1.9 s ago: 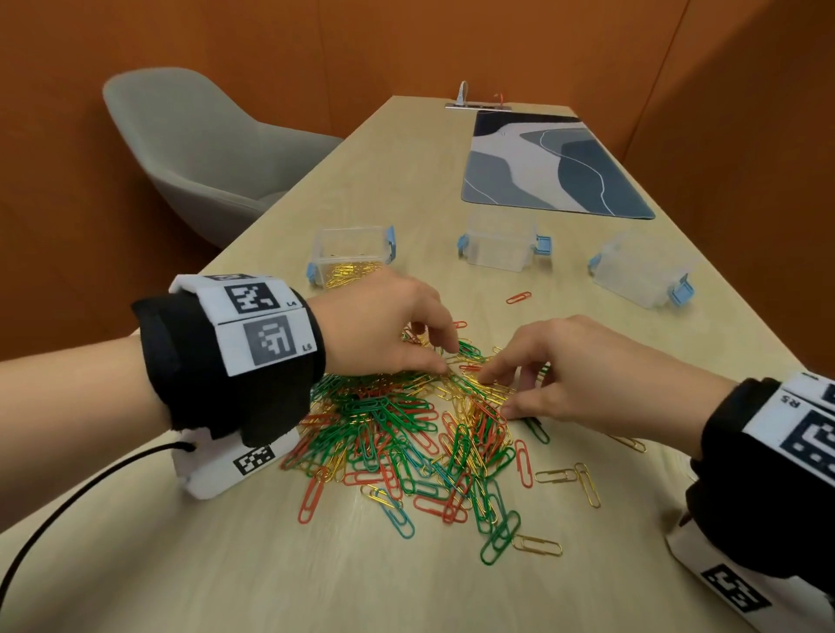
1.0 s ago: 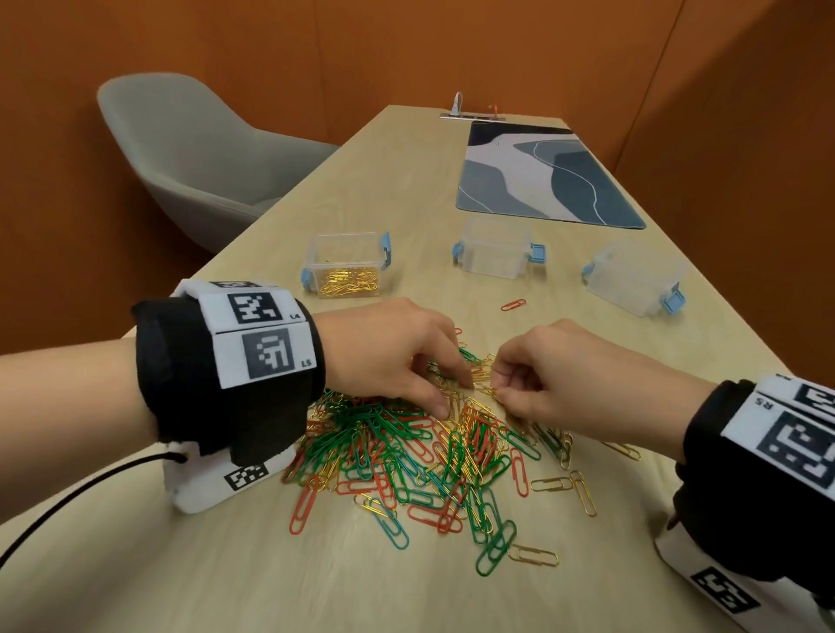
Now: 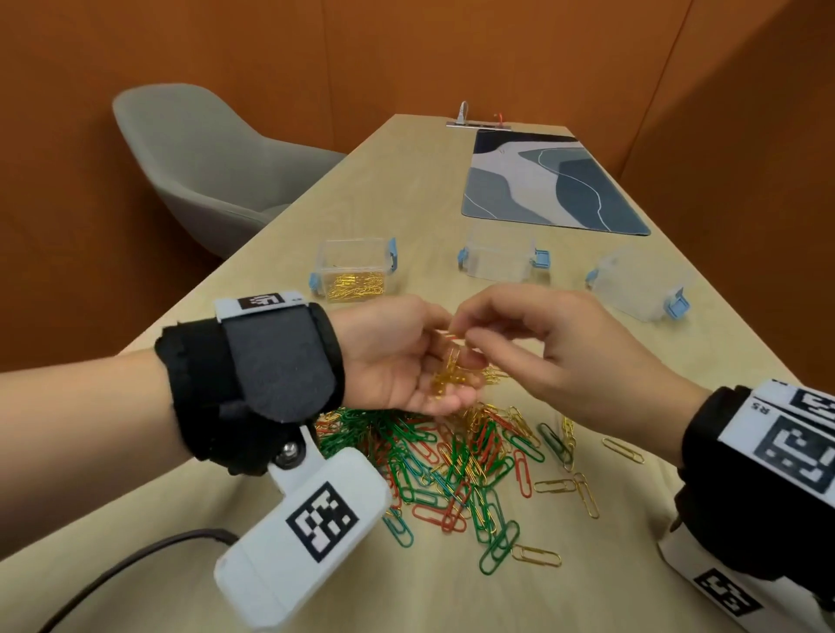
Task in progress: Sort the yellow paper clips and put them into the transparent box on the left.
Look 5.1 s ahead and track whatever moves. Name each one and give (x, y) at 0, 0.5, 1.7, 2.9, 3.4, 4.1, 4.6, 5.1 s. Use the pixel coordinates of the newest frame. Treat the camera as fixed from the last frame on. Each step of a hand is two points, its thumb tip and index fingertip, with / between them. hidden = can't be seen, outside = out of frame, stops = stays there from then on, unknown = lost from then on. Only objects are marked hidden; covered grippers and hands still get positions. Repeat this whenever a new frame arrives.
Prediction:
bunch of yellow paper clips: (451, 372) hidden (439, 366) hidden hidden hidden hidden (470, 347)
left hand: (460, 329)/(482, 367) (476, 341)/(475, 344) (445, 341)/(469, 366) (535, 375)/(526, 367) (491, 357)/(483, 348) (571, 417)/(573, 399) (575, 440)/(575, 407) (519, 339)/(511, 351)
right hand: (472, 330)/(456, 333) (496, 374)/(486, 349) (467, 343)/(454, 332) (572, 486)/(576, 410) (594, 402)/(581, 400) (587, 389)/(564, 381) (594, 482)/(600, 437) (565, 452)/(552, 412)

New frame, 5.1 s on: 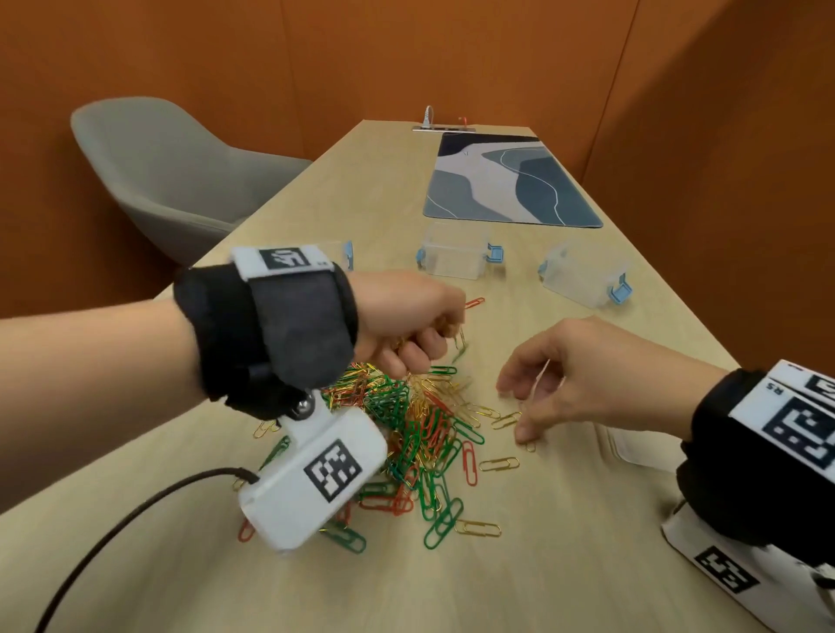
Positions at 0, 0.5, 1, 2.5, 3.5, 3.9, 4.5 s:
bunch of yellow paper clips: (415, 339) (397, 350) (378, 358) (371, 355) (357, 349) (327, 328) (307, 288)
green paper clip: hidden hidden hidden (414, 343) (411, 329) (424, 327) hidden
left hand: (463, 329)/(452, 340) (431, 336)/(427, 341) (404, 329)/(429, 358) (419, 330)/(429, 343) (405, 339)/(404, 345) (369, 306)/(359, 324) (314, 205)/(285, 228)
right hand: (508, 432)/(497, 396) (467, 435)/(433, 362) (471, 397)/(466, 398) (422, 363)/(389, 340) (428, 349)/(428, 351) (442, 348)/(442, 357) (426, 419)/(437, 406)

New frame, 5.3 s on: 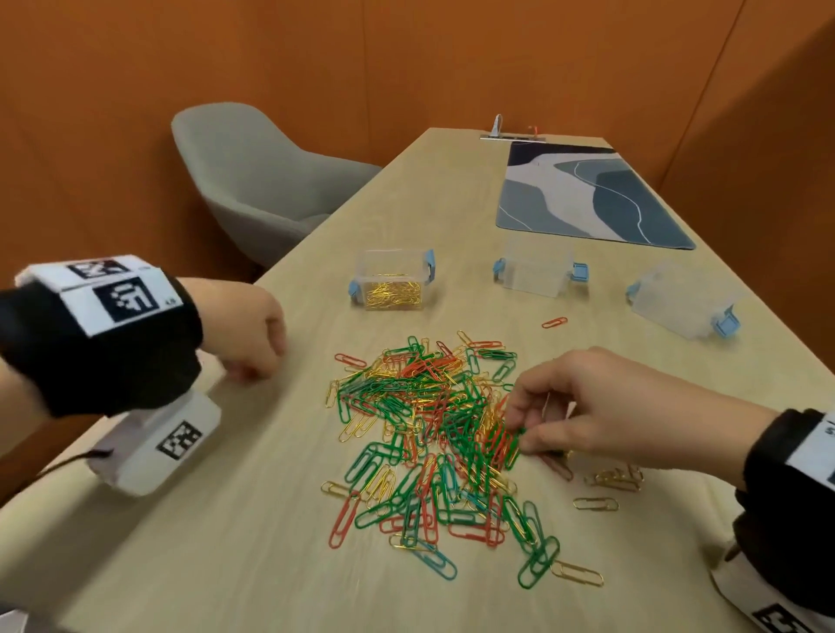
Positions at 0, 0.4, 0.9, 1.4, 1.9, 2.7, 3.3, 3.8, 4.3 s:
pile of mixed coloured paper clips: (433, 437) (437, 451) stops
left hand: (273, 380)/(284, 366) (430, 440)/(453, 387) (414, 479)/(431, 436) (383, 493)/(420, 458) (386, 474)/(387, 450) (395, 500)/(399, 485) (389, 409)/(408, 422) (425, 443)/(406, 416) (431, 413)/(420, 413)
right hand: (511, 445)/(506, 431) (487, 470)/(474, 420) (498, 506)/(496, 452) (535, 554)/(528, 521) (506, 527)/(498, 486) (531, 500)/(534, 491) (542, 475)/(551, 485) (526, 433)/(507, 435) (516, 436)/(521, 440)

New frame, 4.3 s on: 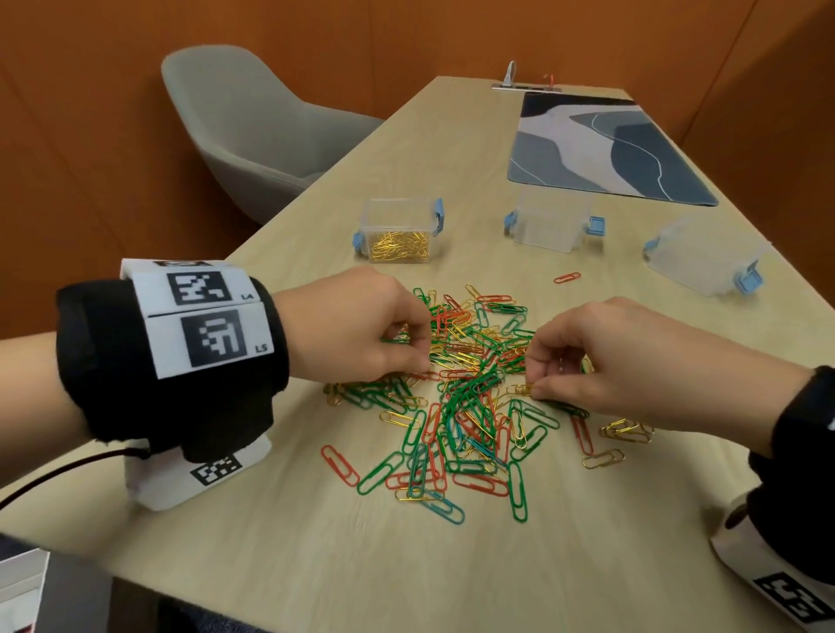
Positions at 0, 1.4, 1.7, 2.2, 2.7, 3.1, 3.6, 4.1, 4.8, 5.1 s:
pile of mixed coloured paper clips: (459, 398) (459, 398) (459, 398) (465, 401) (456, 399) (479, 427) stops
bunch of yellow paper clips: hidden (463, 373) (462, 352) (462, 326) (437, 329) (447, 340) hidden hidden (490, 323) hidden
left hand: (438, 362)/(427, 363) (501, 324)/(512, 373) (526, 354)/(518, 363) (507, 360)/(515, 328) (480, 367)/(482, 353) (485, 370)/(475, 370) (557, 408)/(547, 379) (563, 383)/(548, 378) (512, 308)/(523, 322) (576, 346)/(536, 355)
right hand: (525, 386)/(531, 390) (480, 344)/(470, 346) (547, 351)/(541, 361) (522, 391)/(500, 348) (538, 403)/(509, 377) (539, 349)/(534, 357) (564, 387)/(557, 374) (575, 376)/(576, 383) (603, 498)/(597, 428) (581, 447)/(596, 440)

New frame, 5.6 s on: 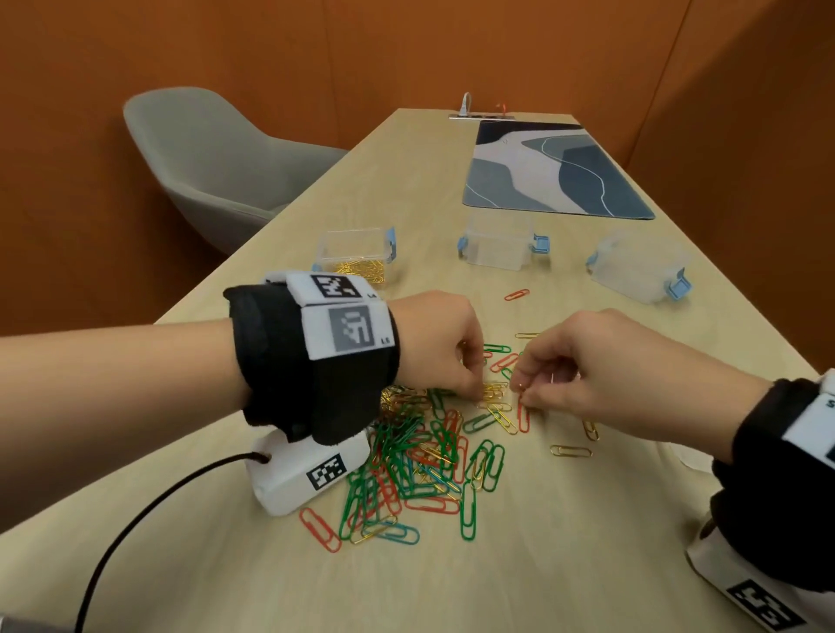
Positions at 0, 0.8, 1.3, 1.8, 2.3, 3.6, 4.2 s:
bunch of yellow paper clips: hidden (430, 366) (475, 348) (479, 356) (483, 364) (455, 357) (458, 394)
left hand: (498, 387)/(484, 384) (466, 334)/(475, 367) (521, 402)/(494, 391) (503, 381)/(488, 379) (502, 414)/(494, 405) (462, 348)/(488, 351) (505, 469)/(510, 454)
right hand: (518, 396)/(507, 397) (486, 342)/(477, 342) (532, 460)/(547, 436) (537, 431)/(554, 433) (557, 452)/(569, 449) (501, 369)/(497, 371) (508, 427)/(490, 420)

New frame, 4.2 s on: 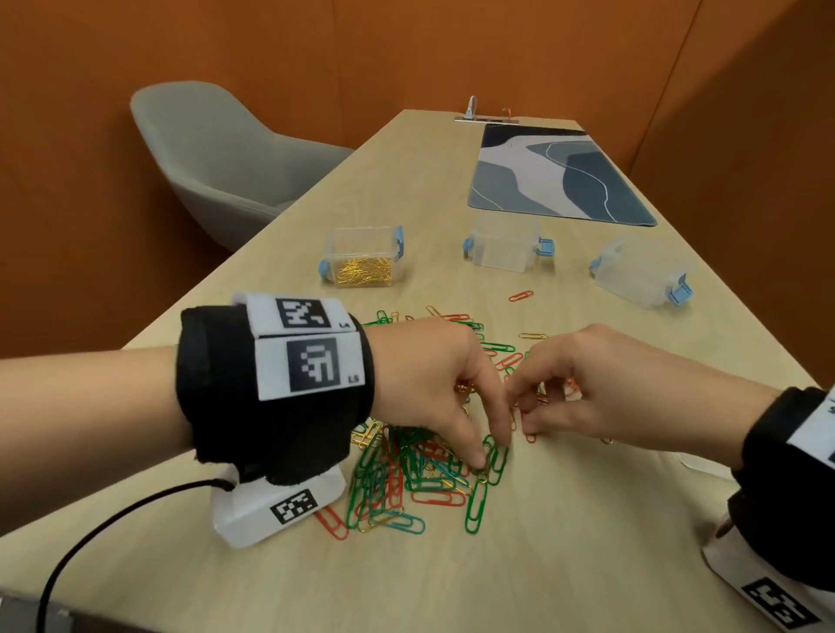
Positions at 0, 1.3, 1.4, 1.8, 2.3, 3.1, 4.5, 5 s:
bunch of yellow paper clips: (465, 389) (425, 376) (428, 378) (397, 324) (361, 264) stops
small bunch of yellow paper clips: hidden hidden hidden hidden hidden hidden (352, 316) (312, 318)
left hand: (509, 463)/(514, 449) (460, 359)/(466, 386) (460, 356)/(473, 391) (450, 319)/(420, 320) (368, 153)/(383, 189) (408, 342)/(413, 326) (355, 330)/(355, 335) (356, 287)/(348, 313)
right hand: (511, 424)/(494, 416) (510, 414)/(518, 421) (502, 388)/(510, 392) (526, 343)/(533, 353) (506, 420)/(576, 400) (457, 364)/(435, 352) (391, 368)/(382, 360) (377, 367)/(371, 353)

